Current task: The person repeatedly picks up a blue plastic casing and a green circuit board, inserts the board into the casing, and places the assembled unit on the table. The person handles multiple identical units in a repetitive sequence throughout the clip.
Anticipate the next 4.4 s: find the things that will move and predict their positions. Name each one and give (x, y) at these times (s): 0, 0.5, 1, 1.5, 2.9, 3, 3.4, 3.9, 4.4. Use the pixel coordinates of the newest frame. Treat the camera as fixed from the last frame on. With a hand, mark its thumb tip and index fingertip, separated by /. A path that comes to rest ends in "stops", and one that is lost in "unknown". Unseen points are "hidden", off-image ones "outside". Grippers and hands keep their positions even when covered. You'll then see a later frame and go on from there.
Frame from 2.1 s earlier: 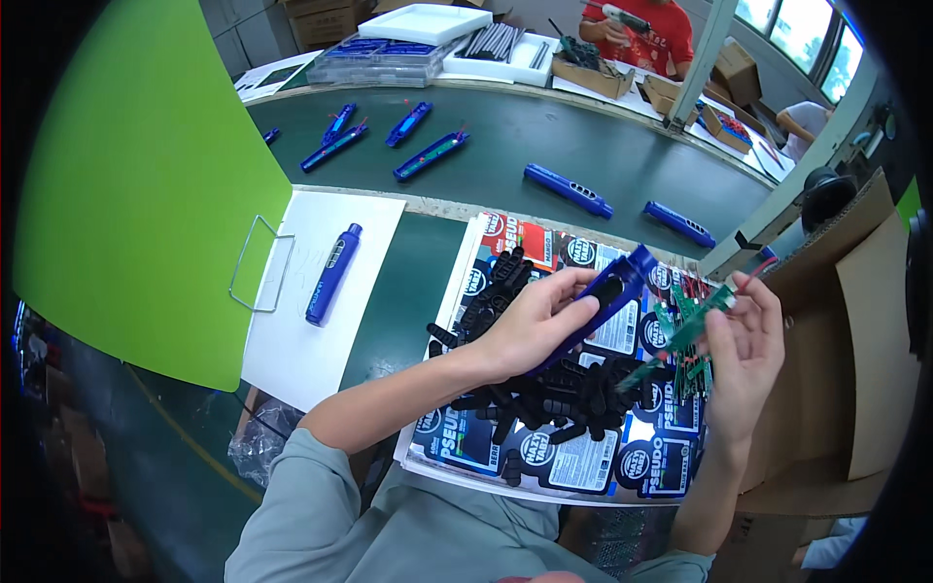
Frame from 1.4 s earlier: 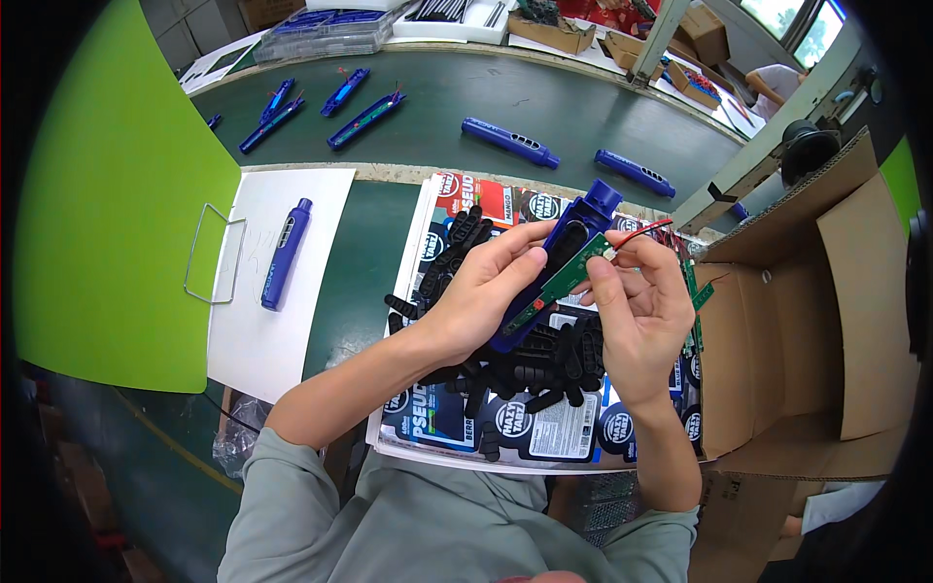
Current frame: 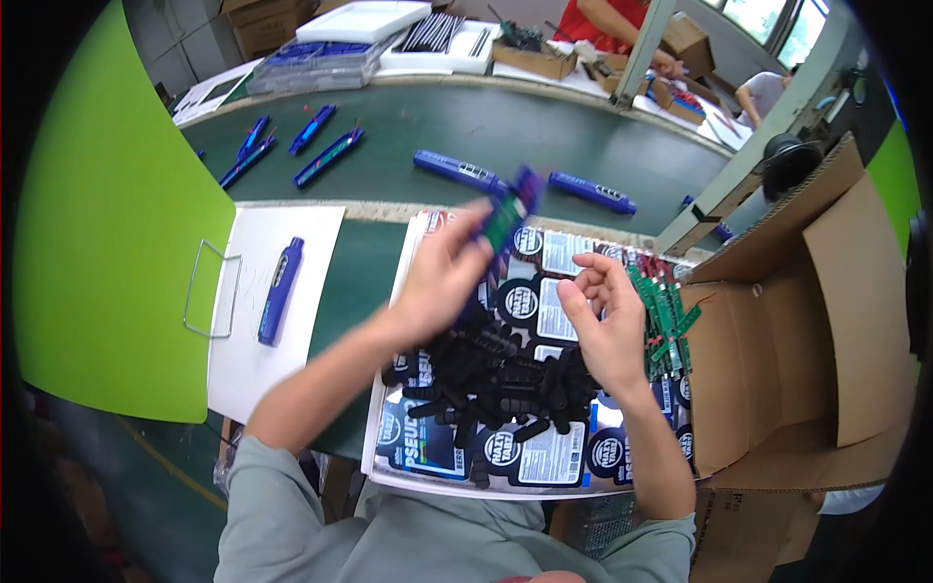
blue plastic casing: (497, 238) (386, 134) (382, 127) (343, 156) stops
blue plastic casing: (458, 171) (458, 171) (458, 171) (479, 163) (563, 269) (567, 273) (574, 281) (567, 277) (562, 281)
green circuit board: (503, 226) (386, 133) (372, 140) (345, 155) stops
green circuit board: hidden hidden hidden hidden hidden hidden hidden (665, 308) (612, 305)
black rubber button strip: hidden hidden (492, 294) (551, 287) (563, 269) (569, 271) (555, 274) (550, 272) (566, 259)
left hand: (484, 245)/(492, 210) (374, 151)/(376, 133) (380, 152)/(387, 128) (459, 185)/(465, 158) (553, 288)/(555, 277) (554, 283)/(553, 280) (535, 291)/(537, 284) (532, 288)/(533, 284) (538, 276)/(556, 265)
right hand: (562, 291)/(575, 266) (477, 305)/(476, 284) (501, 302)/(490, 281) (559, 283)/(563, 267) (578, 263)/(593, 261) (581, 270)/(606, 258) (636, 277)/(641, 265) (669, 300)/(674, 289) (642, 288)/(661, 246)

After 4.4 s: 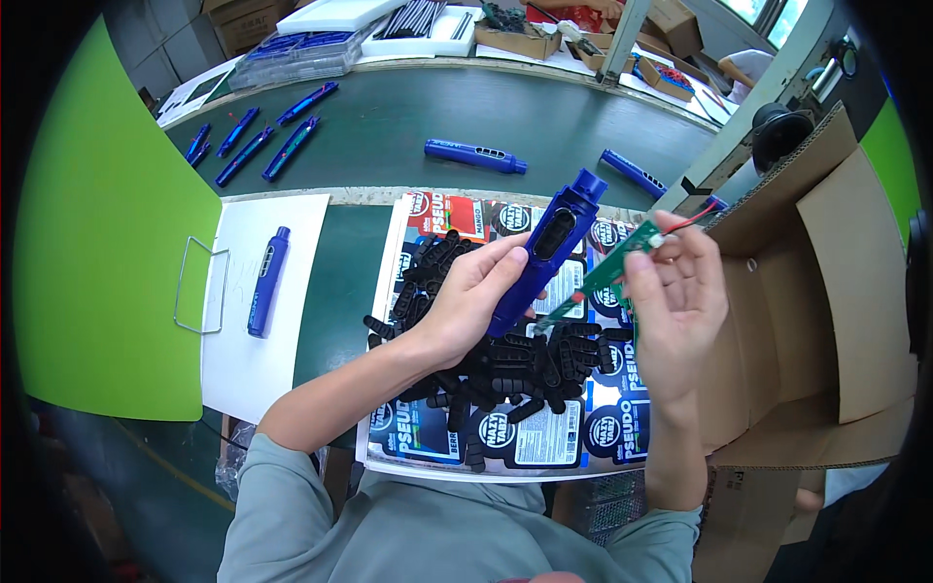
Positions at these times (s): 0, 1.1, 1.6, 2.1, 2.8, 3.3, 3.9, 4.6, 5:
blue plastic casing: (547, 251) (600, 249) (542, 205) (349, 114) (295, 150) stops
blue plastic casing: (475, 156) (475, 156) (475, 156) (475, 156) (437, 107) (542, 169) (572, 251) (578, 258) (571, 264)
green circuit board: (601, 274) (595, 246) (544, 202) (349, 112) (297, 149) stops
black rubber button strip: hidden hidden hidden (456, 251) (511, 240) (583, 250) (567, 248) (541, 244) (545, 254)
left hand: (525, 251)/(545, 240) (552, 276)/(564, 250) (503, 238)/(513, 230) (339, 135)/(338, 129) (392, 162)/(404, 140) (499, 179)/(516, 180) (554, 266)/(556, 259) (529, 261)/(534, 256) (533, 271)/(534, 268)
right hand: (633, 260)/(651, 215) (581, 253)/(628, 210) (559, 249)/(592, 211) (478, 260)/(471, 248) (518, 251)/(511, 222) (592, 244)/(598, 234) (586, 244)/(600, 240) (694, 266)/(700, 269) (687, 271)/(694, 262)

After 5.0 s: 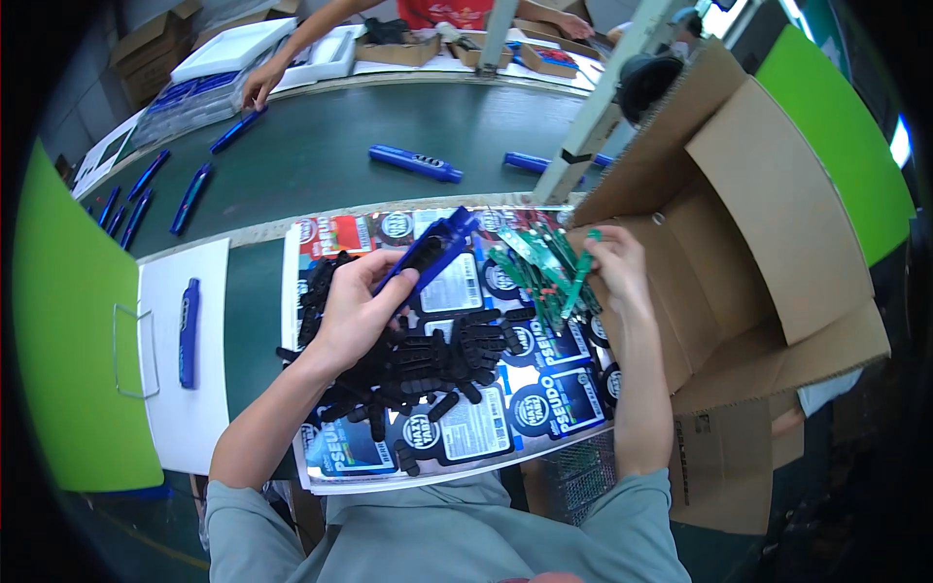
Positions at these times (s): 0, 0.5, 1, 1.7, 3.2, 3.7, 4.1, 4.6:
blue plastic casing: (426, 257) (374, 261) (387, 286) (337, 267) (287, 183) (251, 160) (249, 152) (210, 178)
blue plastic casing: (415, 163) (415, 163) (415, 163) (415, 163) (415, 163) (415, 163) (415, 163) (323, 122)
green circuit board: (580, 274) (461, 279) (441, 277) (382, 287) (322, 174) (255, 162) (242, 166) (212, 176)
black rubber button strip: (426, 254) (430, 240) (439, 264) (431, 231) hidden hidden hidden hidden
black rubber button strip: hidden hidden hidden hidden hidden (353, 268) (387, 258) (444, 241)
left hand: (416, 273)/(420, 270) (421, 262)/(430, 254) (430, 277)/(449, 270) (403, 243)/(433, 235) (342, 197)/(353, 188) (250, 180)/(243, 173) (252, 176)/(255, 156) (330, 174)/(329, 156)
right hand: (587, 240)/(593, 230) (517, 231)/(523, 195) (486, 224)/(474, 200) (471, 256)/(478, 215) (445, 248)/(456, 226) (364, 274)/(370, 258) (397, 252)/(398, 241) (453, 234)/(452, 222)

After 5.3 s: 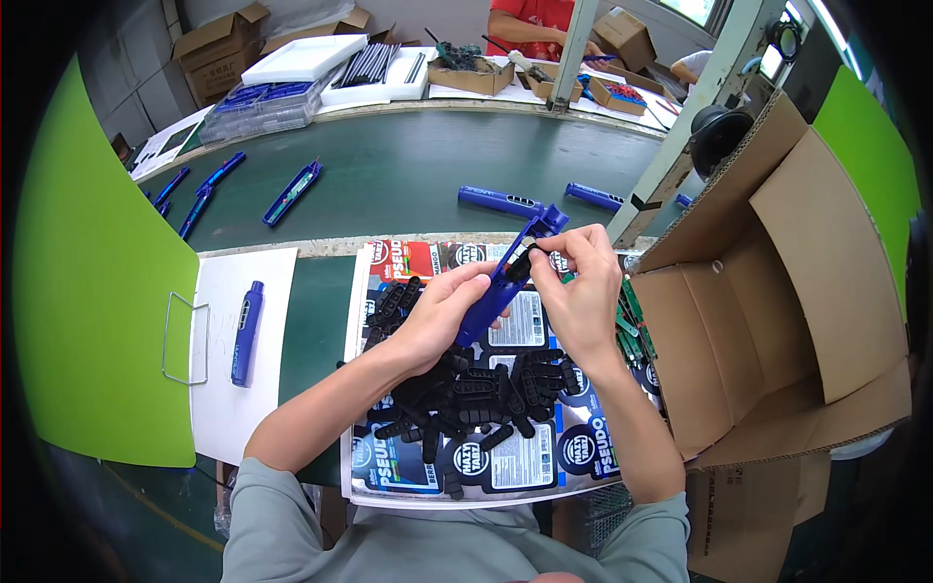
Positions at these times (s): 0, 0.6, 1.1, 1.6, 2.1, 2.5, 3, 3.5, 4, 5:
blue plastic casing: (509, 277) (521, 278) (514, 279) (500, 277) (467, 280) (488, 296) (483, 302) (486, 302) (506, 279) (314, 180)
green circuit board: hidden hidden hidden (594, 312) (503, 339) (396, 382) (410, 363) (454, 331) (495, 282) (315, 179)
black rubber button strip: (520, 264) (525, 274) (509, 267) (495, 270) (503, 262) (514, 266) (511, 262) hidden hidden hidden
left hand: (489, 276)/(509, 270) (518, 288)/(520, 286) (494, 283)/(499, 275) (481, 287)/(486, 280) (493, 281)/(499, 275) (483, 277)/(505, 266) (481, 279)/(505, 268) (484, 280)/(509, 267) (497, 295)/(503, 271) (304, 188)/(300, 178)
right hand: (538, 256)/(547, 250) (541, 271)/(555, 257) (585, 265)/(592, 246) (581, 289)/(582, 283) (616, 252)/(616, 230) (574, 254)/(581, 225) (537, 269)/(541, 243) (532, 275)/(536, 246) (520, 262)/(559, 213) (433, 300)/(424, 288)

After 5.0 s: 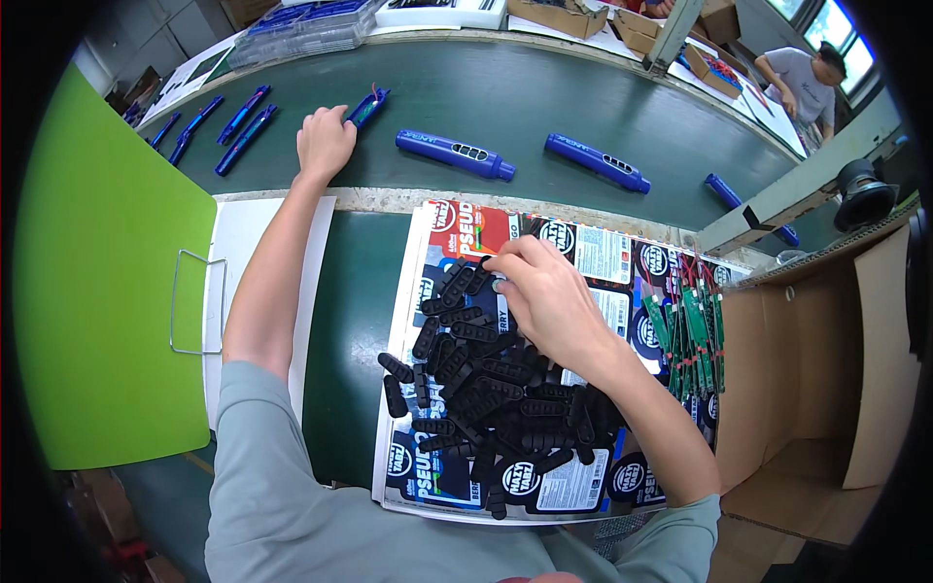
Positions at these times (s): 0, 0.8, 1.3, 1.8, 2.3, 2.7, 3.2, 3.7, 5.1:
blue plastic casing: (362, 114) (320, 148) stops
blue plastic casing: (455, 153) (527, 145) (615, 304) (648, 324) (596, 315) (615, 365) (616, 385) (624, 402) (374, 108)
green circuit board: (363, 112) (324, 147) stops
green circuit board: hidden hidden hidden hidden (761, 402) (695, 534) (635, 500) (640, 449) (375, 108)
black rubber button strip: (481, 275) (583, 254) (612, 271) (619, 290) (579, 274) (609, 291) (612, 292) hidden hidden
left hand: (349, 121)/(345, 109) (509, 153)/(511, 141) (604, 293)/(621, 260) (590, 299)/(609, 268) (572, 294)/(584, 254) (594, 295)/(610, 255) (593, 304)/(612, 257) (595, 308)/(618, 269) (359, 116)/(361, 91)
right hand: (505, 288)/(496, 272) (599, 254)/(600, 232) (637, 267)/(649, 258) (637, 297)/(652, 266) (725, 304)/(729, 280) (683, 332)/(702, 292) (642, 336)/(651, 298) (636, 323)/(657, 291) (464, 283)/(460, 271)

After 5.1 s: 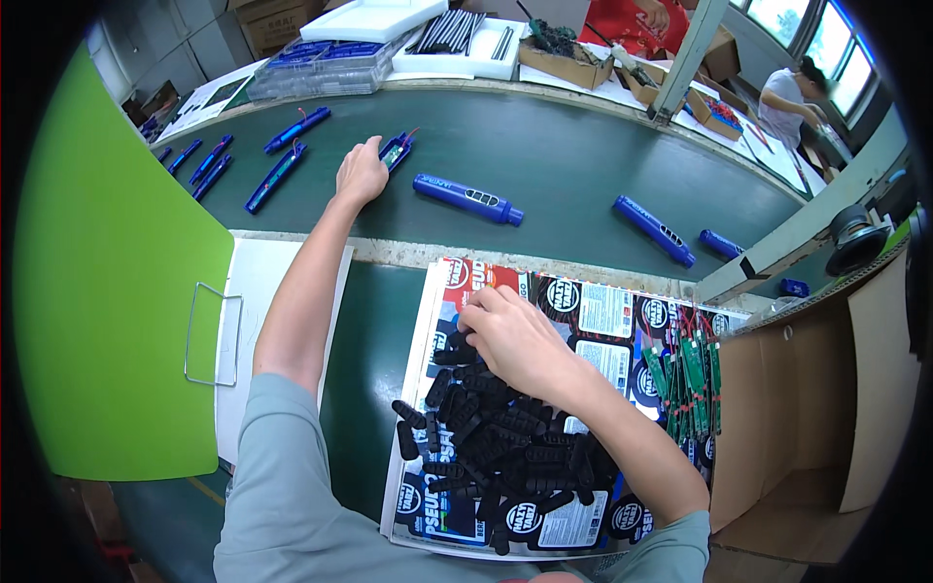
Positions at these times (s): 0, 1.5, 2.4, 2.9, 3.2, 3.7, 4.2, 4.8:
blue plastic casing: (391, 156) (266, 270) stops
blue plastic casing: (468, 198) (633, 353) (616, 359) (604, 370) (617, 390) (619, 387) (629, 394) (494, 207)
green circuit board: (391, 156) (268, 268) stops
green circuit board: hidden hidden (683, 374) (668, 390) (615, 388) (610, 385) (624, 359) (495, 196)
black rubber button strip: (461, 338) (631, 333) (612, 329) (608, 322) (624, 334) (624, 330) hidden hidden
left hand: (375, 162)/(378, 138) (609, 354)/(611, 339) (595, 352)/(597, 325) (584, 331)/(602, 333) (594, 348)/(616, 334) (596, 347)/(615, 329) (608, 357)/(626, 337) (482, 215)/(484, 193)
right hand: (476, 336)/(472, 325) (648, 343)/(677, 330) (695, 361)/(700, 353) (708, 363)/(728, 314) (654, 372)/(669, 338) (645, 373)/(658, 340) (647, 356)/(669, 328) (605, 354)/(618, 329)

